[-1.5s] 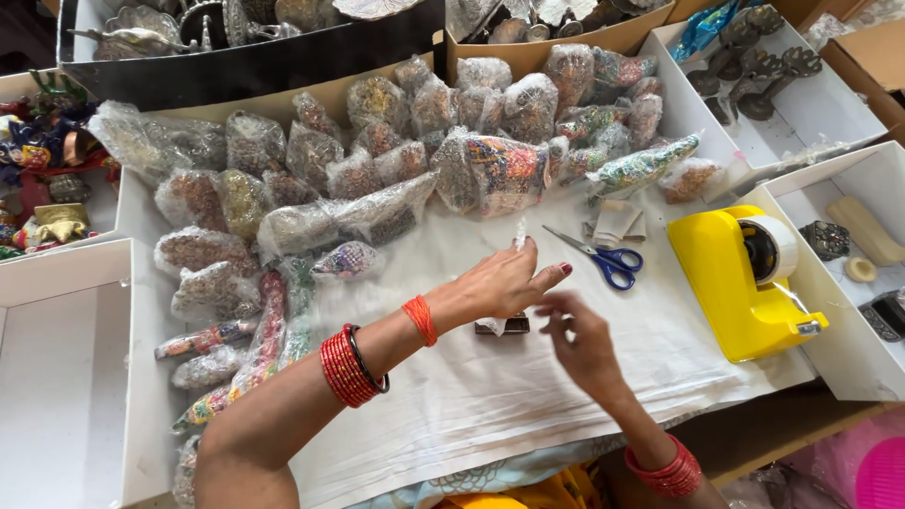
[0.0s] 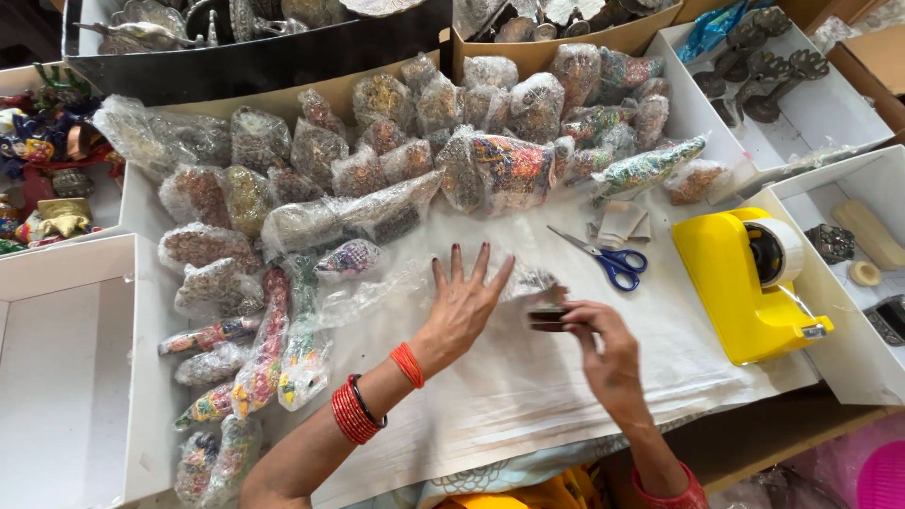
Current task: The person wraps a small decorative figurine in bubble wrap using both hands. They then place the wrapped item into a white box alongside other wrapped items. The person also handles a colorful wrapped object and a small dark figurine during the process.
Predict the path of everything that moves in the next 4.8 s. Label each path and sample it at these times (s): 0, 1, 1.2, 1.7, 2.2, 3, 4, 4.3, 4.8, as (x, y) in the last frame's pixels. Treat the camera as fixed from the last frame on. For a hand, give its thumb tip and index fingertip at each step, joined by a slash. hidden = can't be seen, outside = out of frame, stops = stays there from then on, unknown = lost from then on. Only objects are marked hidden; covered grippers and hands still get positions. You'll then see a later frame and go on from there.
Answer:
small dark metal figurine: (540, 300) (496, 275) (498, 275) (491, 272) (483, 274) (487, 259) stops
left hand: (470, 301)/(507, 249) (476, 356)/(478, 338) (463, 352)/(463, 335) (441, 319)/(444, 310) (443, 323)/(442, 312) (449, 325)/(446, 315) (447, 310)/(451, 286) (439, 305)/(452, 284) (438, 303)/(453, 285)
right hand: (569, 327)/(568, 318) (512, 311)/(514, 301) (510, 308)/(513, 299) (496, 310)/(501, 301) (491, 315)/(495, 294) (475, 304)/(467, 294) (466, 313)/(456, 309) (471, 317)/(463, 309) (477, 319)/(470, 307)

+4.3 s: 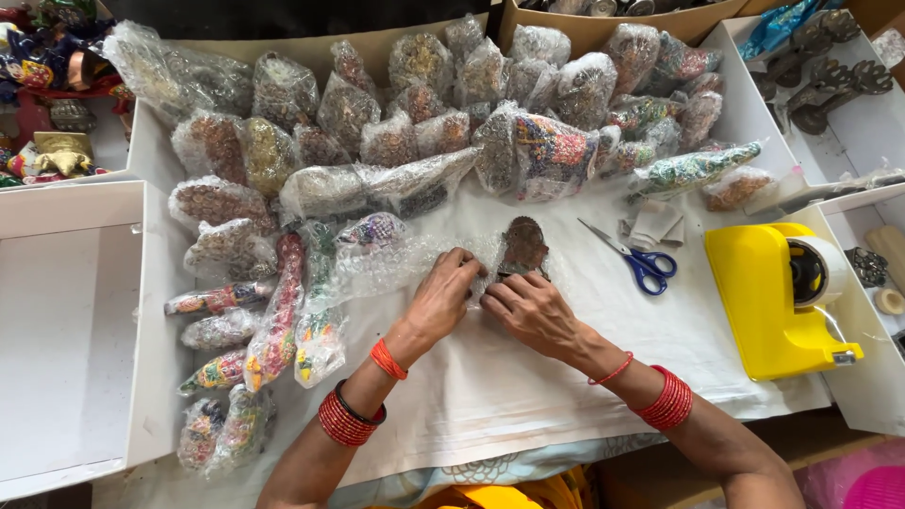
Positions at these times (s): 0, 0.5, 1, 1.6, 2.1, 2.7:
left hand: (465, 291)/(482, 272) (464, 289)/(482, 273) (462, 293)/(485, 273) (479, 289)/(482, 271) stops
right hand: (499, 308)/(491, 299) (503, 310)/(498, 297) (517, 310)/(511, 296) (498, 302)/(494, 292) (508, 305)/(502, 295) (516, 326)/(517, 310)

